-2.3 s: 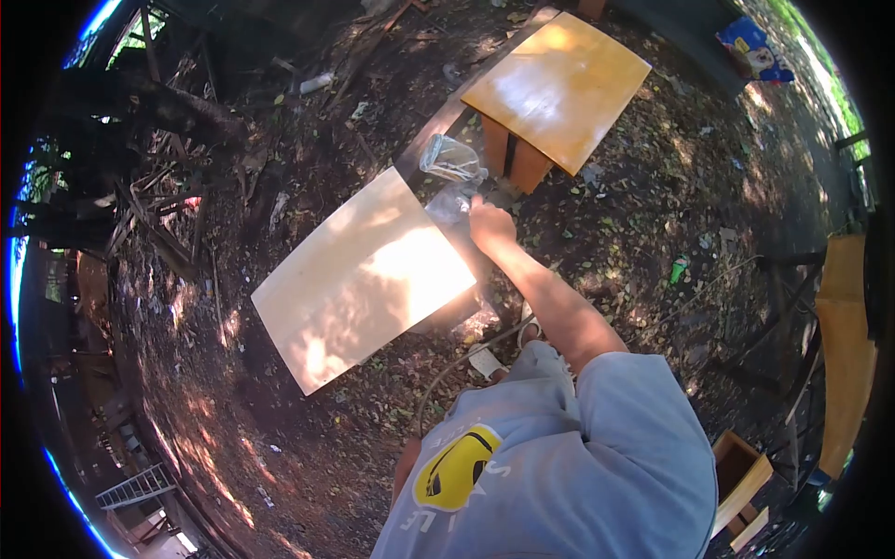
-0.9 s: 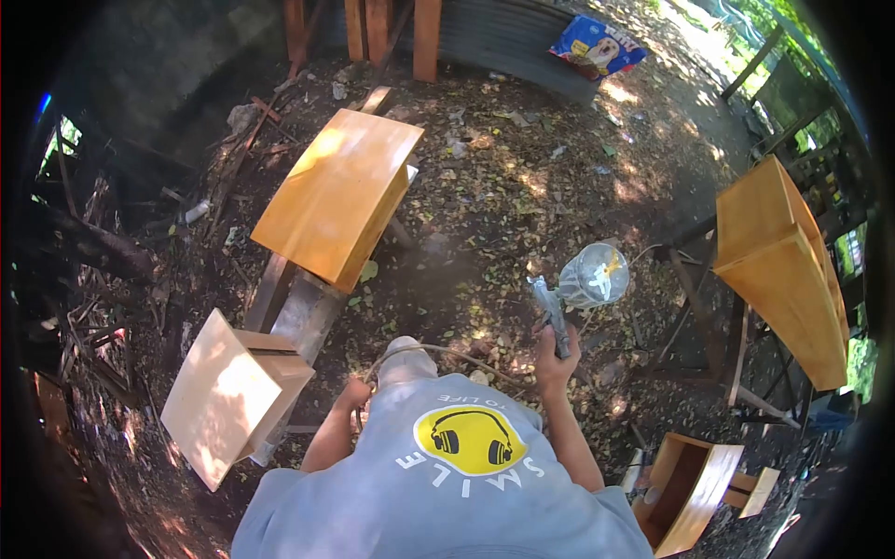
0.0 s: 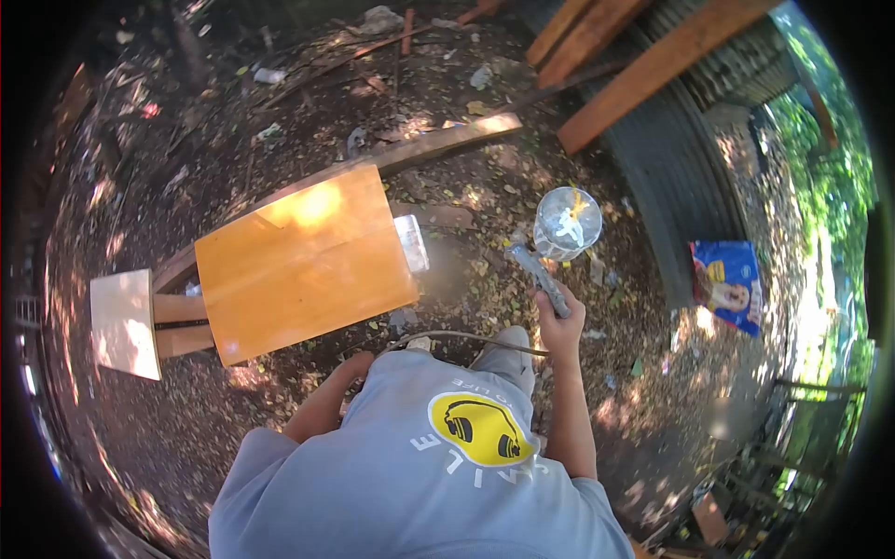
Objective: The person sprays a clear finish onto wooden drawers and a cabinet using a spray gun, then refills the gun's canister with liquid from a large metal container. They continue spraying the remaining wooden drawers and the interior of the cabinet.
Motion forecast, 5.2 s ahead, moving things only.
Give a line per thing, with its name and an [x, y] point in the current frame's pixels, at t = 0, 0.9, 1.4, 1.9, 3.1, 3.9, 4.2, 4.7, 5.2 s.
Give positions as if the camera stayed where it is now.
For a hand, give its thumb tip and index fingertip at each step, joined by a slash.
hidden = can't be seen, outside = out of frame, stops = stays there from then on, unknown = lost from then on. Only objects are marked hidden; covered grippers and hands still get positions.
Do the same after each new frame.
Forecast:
silver spray gun with canister: [550, 256] [543, 198] [528, 159] [519, 160] [510, 162] [524, 200] [509, 213] [538, 202] [568, 118]
long tan air hose: [450, 334] [539, 318] [532, 320] [539, 328] [533, 330] [535, 347] [538, 352] [533, 343] [532, 265]
left hand: [373, 370]/[367, 371] [566, 381]/[564, 393] [573, 385]/[573, 397] [577, 396]/[578, 409] [576, 394]/[578, 407] [577, 410]/[579, 422] [577, 407]/[579, 419] [574, 408]/[576, 419] [557, 338]/[555, 350]
right hand: [537, 293]/[542, 281] [563, 216]/[559, 212] [541, 187]/[538, 190] [528, 177]/[532, 188] [515, 175]/[517, 185] [535, 217]/[539, 228] [515, 230]/[522, 238] [554, 219]/[558, 230] [588, 141]/[578, 149]

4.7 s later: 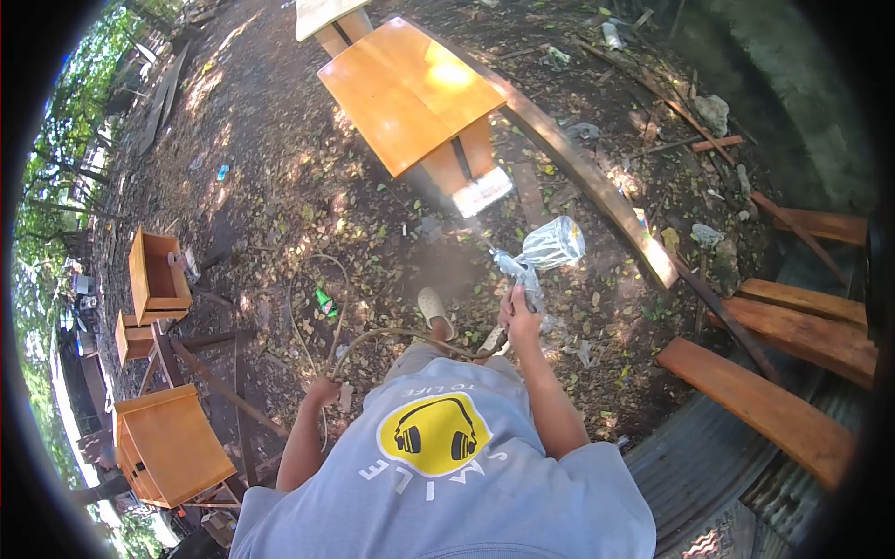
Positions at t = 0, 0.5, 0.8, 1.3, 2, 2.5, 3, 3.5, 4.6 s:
silver spray gun with canister: [531, 261] [644, 254] [633, 196] [604, 61] outside outside [566, 15] outside [437, 57]
long tan air hose: [408, 333] [484, 304] [520, 271] [557, 195] [559, 123] [593, 94] [627, 89] [613, 81] [556, 124]
left hand: [341, 383]/[333, 389] [404, 343]/[395, 346] [436, 302]/[424, 306] [508, 253]/[498, 265] [628, 191]/[628, 206] [676, 122]/[682, 135] [686, 97]/[692, 106] [680, 81]/[686, 85] [607, 129]/[613, 129]
right hand: [518, 287]/[509, 298] [624, 288]/[613, 286] [632, 237]/[629, 228] [633, 75]/[620, 75] outside outside [585, 13]/[578, 17] [509, 6]/[512, 9] [449, 66]/[450, 71]

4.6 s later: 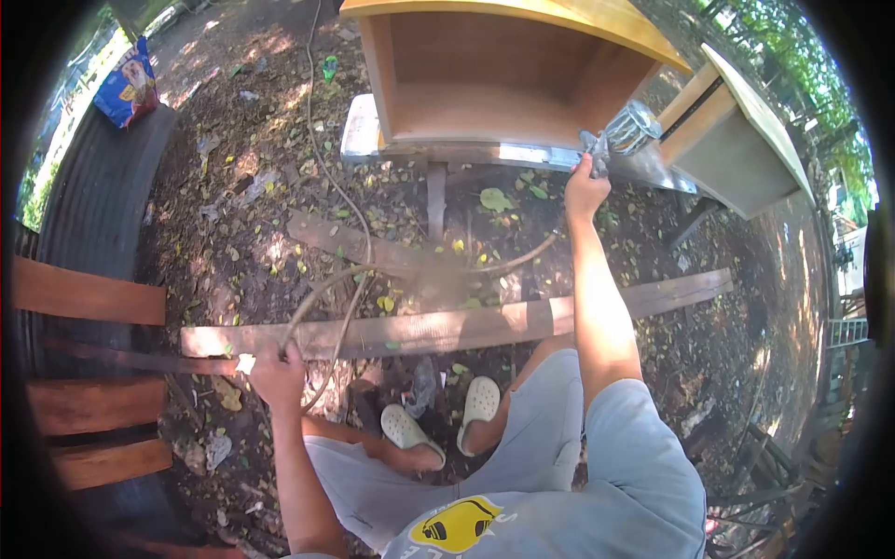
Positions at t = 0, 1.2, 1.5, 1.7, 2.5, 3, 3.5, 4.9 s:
silver spray gun with canister: [611, 141] [459, 70] [535, 75] [607, 94] [495, 86] [436, 137] [571, 173] [597, 169]
long tan air hose: [366, 267] [347, 231] [363, 221] [388, 208] [377, 241] [378, 292] [418, 298] [410, 261]
left hand: [290, 344]/[282, 356] [307, 328]/[301, 336] [310, 325]/[304, 332] [313, 321]/[306, 327] [316, 318]/[310, 323] [321, 318]/[313, 322] [324, 317]/[316, 317] [322, 311]/[314, 312]
right hand: [587, 155]/[580, 161] [428, 89]/[417, 98] [499, 79]/[490, 81] [581, 86]/[562, 87] [466, 104]/[453, 117] [428, 165]/[431, 179] [544, 191]/[537, 202] [558, 177]/[553, 178]

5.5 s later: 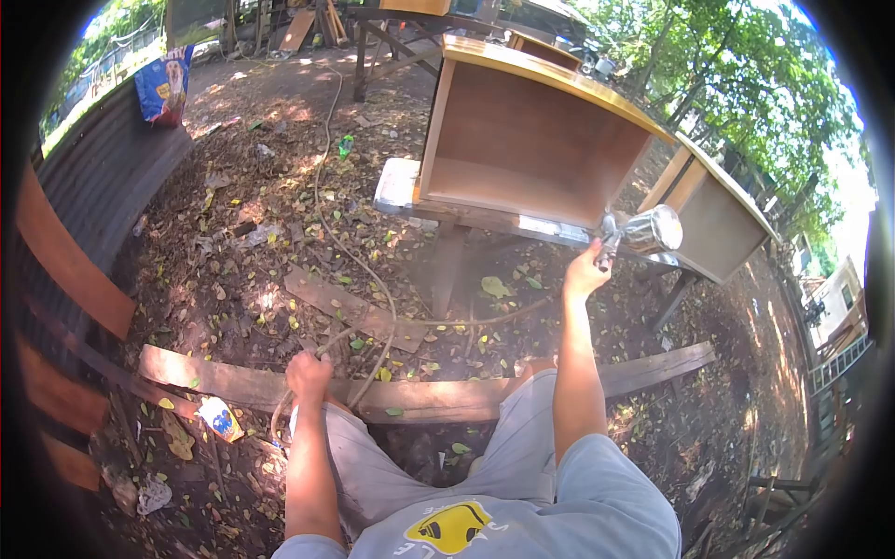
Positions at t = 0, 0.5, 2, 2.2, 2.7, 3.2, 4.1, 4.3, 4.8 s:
silver spray gun with canister: [628, 233] [571, 206] [584, 194] [614, 206] [546, 164] [620, 183] [611, 187] [554, 188] [631, 234]
long tan air hose: [434, 323] [424, 335] [432, 343] [441, 341] [438, 350] [444, 350] [422, 364] [321, 358] [409, 374]
left hand: [325, 357]/[313, 355] [326, 358]/[315, 357] [327, 358]/[315, 359] [325, 357]/[315, 357] [325, 358]/[315, 357] [327, 357]/[319, 356] outside [350, 507]/[360, 497] outside
right hand: [600, 238]/[603, 239] [545, 236]/[542, 243] [559, 222]/[565, 220] [587, 218]/[593, 217] [531, 186]/[536, 199] [599, 197]/[606, 213] [599, 211]/[602, 223] [553, 215]/[554, 227] [613, 257]/[612, 269]

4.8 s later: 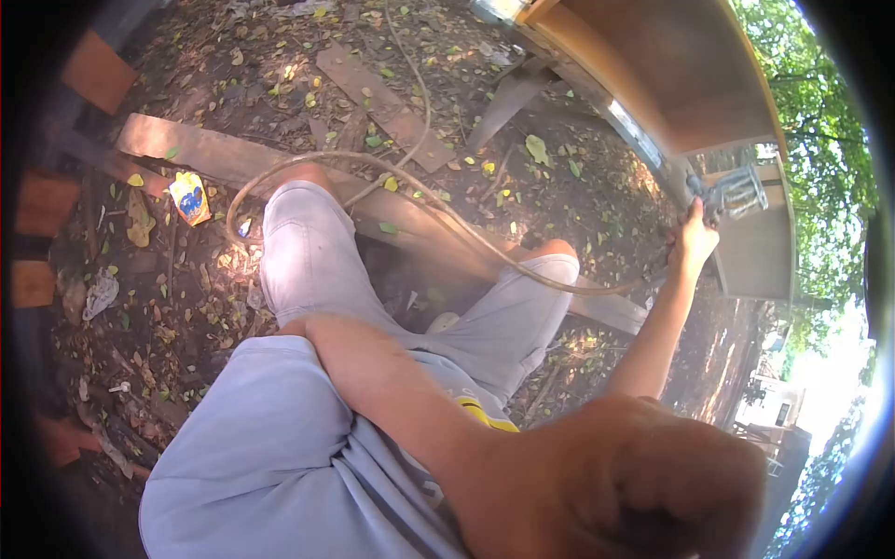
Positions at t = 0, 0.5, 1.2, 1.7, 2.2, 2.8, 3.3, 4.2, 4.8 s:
silver spray gun with canister: [722, 194] [695, 149] [640, 145] [718, 123] [717, 113] [715, 114] [705, 186] [743, 196] [703, 272]
long tan air hose: [427, 193] [398, 202] [404, 249] [424, 150] [429, 133] [439, 143] [469, 158] [473, 169] [476, 190]
right hand: [695, 200]/[686, 209] [671, 172]/[662, 185] [609, 166]/[595, 169] [701, 131]/[680, 111] [701, 111]/[684, 101] [694, 103]/[681, 100] [664, 168]/[656, 169] [707, 187]/[697, 182] [693, 257]/[680, 253]

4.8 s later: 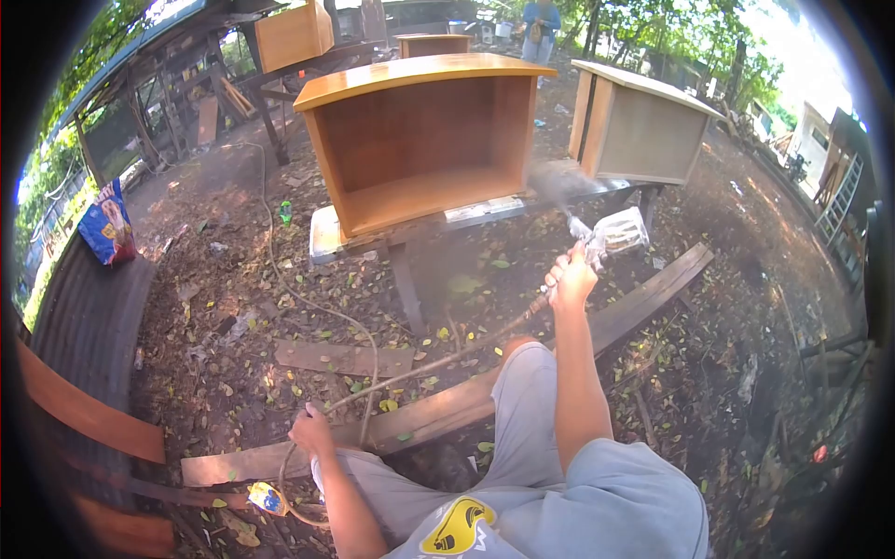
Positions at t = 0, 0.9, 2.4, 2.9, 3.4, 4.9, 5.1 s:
silver spray gun with canister: [600, 239] [545, 237] [741, 154] [757, 113] [731, 92] [720, 70] [723, 84]
long tan air hose: [427, 368] [395, 360] [334, 488] [346, 508] [352, 514] [631, 235] [610, 280]
left hand: [309, 404]/[310, 415] [303, 414]/[302, 423] [290, 535]/[268, 519] [259, 532]/[241, 518] [257, 550]/[244, 543] [619, 318]/[609, 364] [577, 361]/[546, 397]
right hand: [581, 242]/[570, 254] [511, 244]/[505, 251] [768, 210]/[761, 251] [783, 158]/[783, 188] [758, 141]/[752, 167] [722, 78]/[722, 87] [733, 94]/[729, 100]

